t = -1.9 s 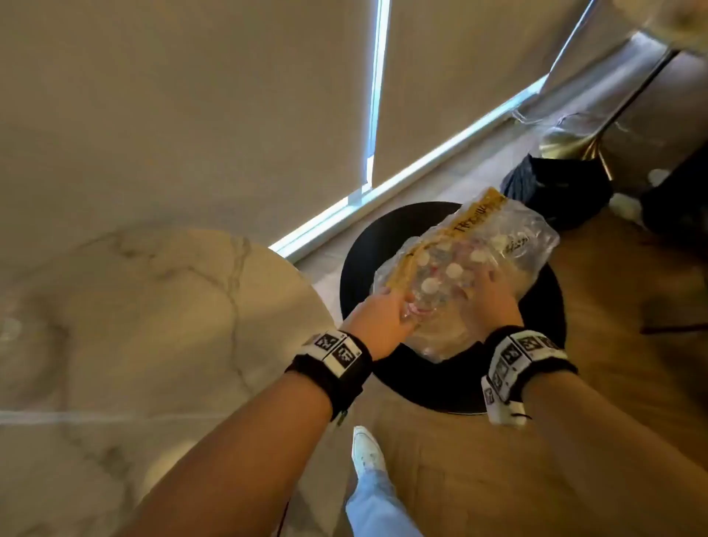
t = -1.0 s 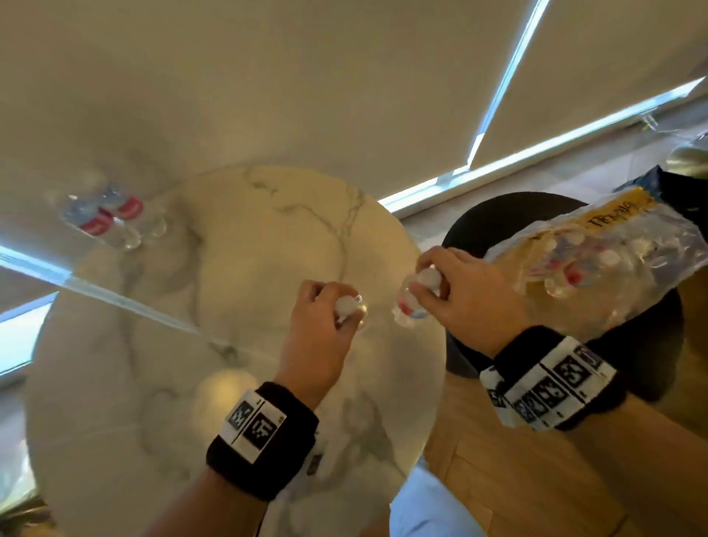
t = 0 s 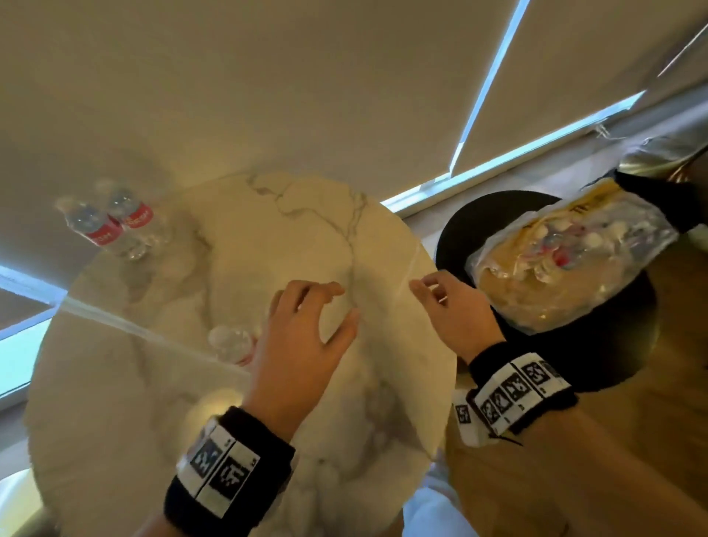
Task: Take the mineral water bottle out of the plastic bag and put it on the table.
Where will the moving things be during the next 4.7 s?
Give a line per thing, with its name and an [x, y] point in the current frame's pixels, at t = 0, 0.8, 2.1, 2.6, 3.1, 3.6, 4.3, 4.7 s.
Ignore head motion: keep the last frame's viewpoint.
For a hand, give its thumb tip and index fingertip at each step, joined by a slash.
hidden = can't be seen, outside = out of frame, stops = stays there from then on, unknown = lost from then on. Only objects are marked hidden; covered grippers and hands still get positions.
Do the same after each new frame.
small water bottle: hidden [521, 244] [298, 375] stops
small water bottle: hidden [574, 253] [330, 350] stops
small water bottle: hidden hidden hidden [549, 238] [562, 233] [553, 272] [347, 405] [349, 402]
small water bottle: hidden hidden hidden hidden [597, 243] [580, 238] [404, 384] [394, 385]
left hand: [357, 315]/[345, 293] [552, 254]/[515, 242] [328, 421]/[302, 403] [522, 287]/[513, 289] [580, 240]/[569, 227] [575, 282]/[562, 256] [378, 405]/[348, 378] [384, 413]/[338, 373]
right hand: [413, 283]/[419, 288] [558, 248]/[579, 249] [333, 383]/[346, 331] [542, 274]/[540, 277] [579, 238]/[576, 251] [545, 265]/[550, 260] [387, 407]/[388, 363] [381, 418]/[384, 355]

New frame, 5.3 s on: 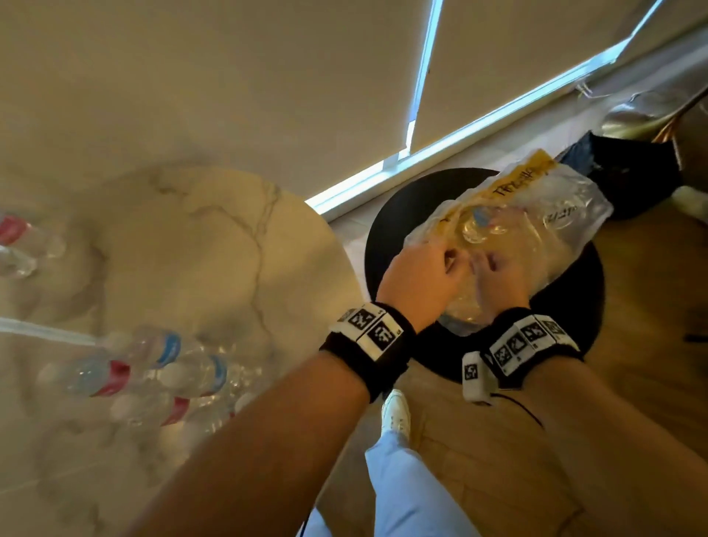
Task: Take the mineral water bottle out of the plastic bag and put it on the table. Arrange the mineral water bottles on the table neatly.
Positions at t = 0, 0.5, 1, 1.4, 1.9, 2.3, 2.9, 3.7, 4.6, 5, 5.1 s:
small water bottle: [97, 376] [97, 376] [97, 376] [97, 376] [97, 376] [97, 376] [81, 370] [60, 361] [39, 214] [19, 220] [19, 220]
small water bottle: [153, 348] [153, 348] [153, 348] [153, 348] [153, 348] [153, 348] [153, 348] [123, 342] [91, 199] [78, 200] [74, 199]
small water bottle: hidden hidden [480, 246] [430, 235] [286, 270] [273, 273] [275, 285] stops
small water bottle: hidden hidden [503, 228] [488, 219] [319, 262] [307, 258] [304, 266] stops
left hand: [465, 252]/[457, 266] [500, 217]/[492, 203] [492, 249]/[495, 221] [468, 235]/[445, 203] [301, 274]/[276, 251] [296, 273]/[234, 247] outside/[3, 354] [17, 354]/[15, 339] outside outside outside
right hand: [475, 250]/[467, 264] [515, 214]/[510, 216] [500, 231]/[499, 223] [470, 232]/[481, 204] [307, 285]/[308, 252] [295, 290]/[302, 235] [83, 413]/[109, 393] [53, 332]/[71, 321] [27, 181]/[16, 172] outside/[9, 166] outside/[11, 189]

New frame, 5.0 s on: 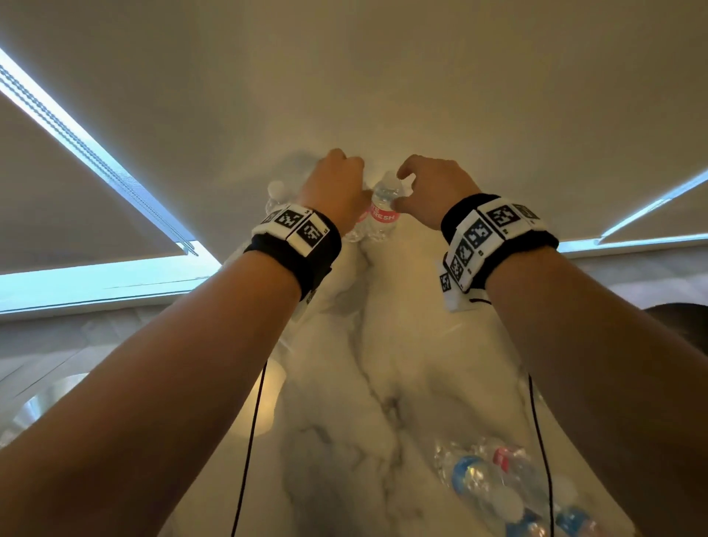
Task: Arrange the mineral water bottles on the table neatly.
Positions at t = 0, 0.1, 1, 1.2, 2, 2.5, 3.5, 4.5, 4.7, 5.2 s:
small water bottle: [356, 218] [356, 216] [353, 199] stops
small water bottle: hidden hidden [449, 454] [391, 403] [299, 247] [299, 250] [287, 238] stops
small water bottle: hidden hidden [486, 445] [431, 404] [334, 241] [333, 242] [321, 230] stops
small water bottle: hidden hidden hidden hidden hidden hidden outside [367, 250] stops
small water bottle: hidden hidden hidden hidden hidden hidden outside [394, 237] stops
left hand: [369, 188]/[357, 169] [389, 214]/[381, 195] [486, 498]/[471, 460] [408, 421]/[397, 395] [295, 231]/[294, 221] [302, 233]/[291, 197] outside [377, 220]/[358, 219] stops
right hand: [392, 204]/[401, 176] [406, 223]/[422, 209] [510, 465]/[512, 444] [443, 416]/[448, 397] [324, 226]/[313, 217] [321, 233]/[324, 211] outside [400, 222]/[390, 214] [399, 220]/[391, 212] [387, 224]/[404, 195]

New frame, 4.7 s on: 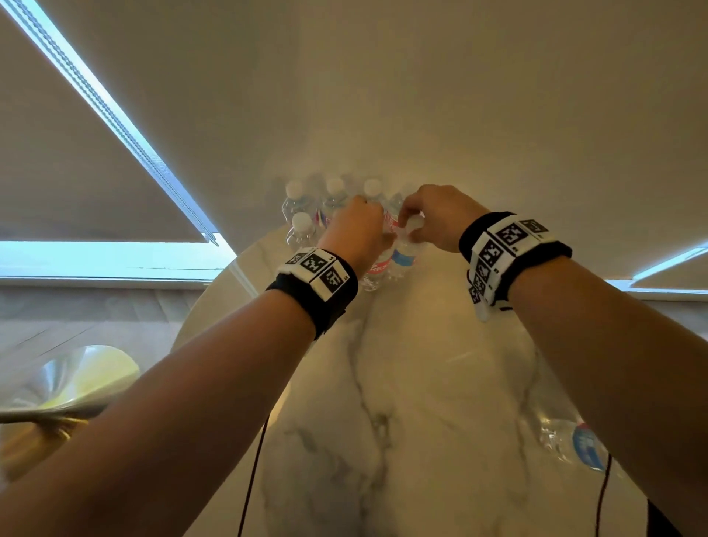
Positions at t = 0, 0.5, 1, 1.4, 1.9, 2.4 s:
small water bottle: [577, 443] [577, 443] [577, 443] [608, 439] [535, 391] [443, 255]
small water bottle: hidden hidden hidden [675, 471] [607, 393] [487, 244]
left hand: [390, 231]/[372, 222] [395, 231]/[371, 225] [561, 386]/[535, 363] outside/[688, 454] [591, 411]/[578, 380] [468, 249]/[477, 228]
right hand: [412, 233]/[405, 224] [399, 235]/[420, 208] [618, 415]/[626, 406] outside [642, 395]/[625, 376] [508, 227]/[490, 221]

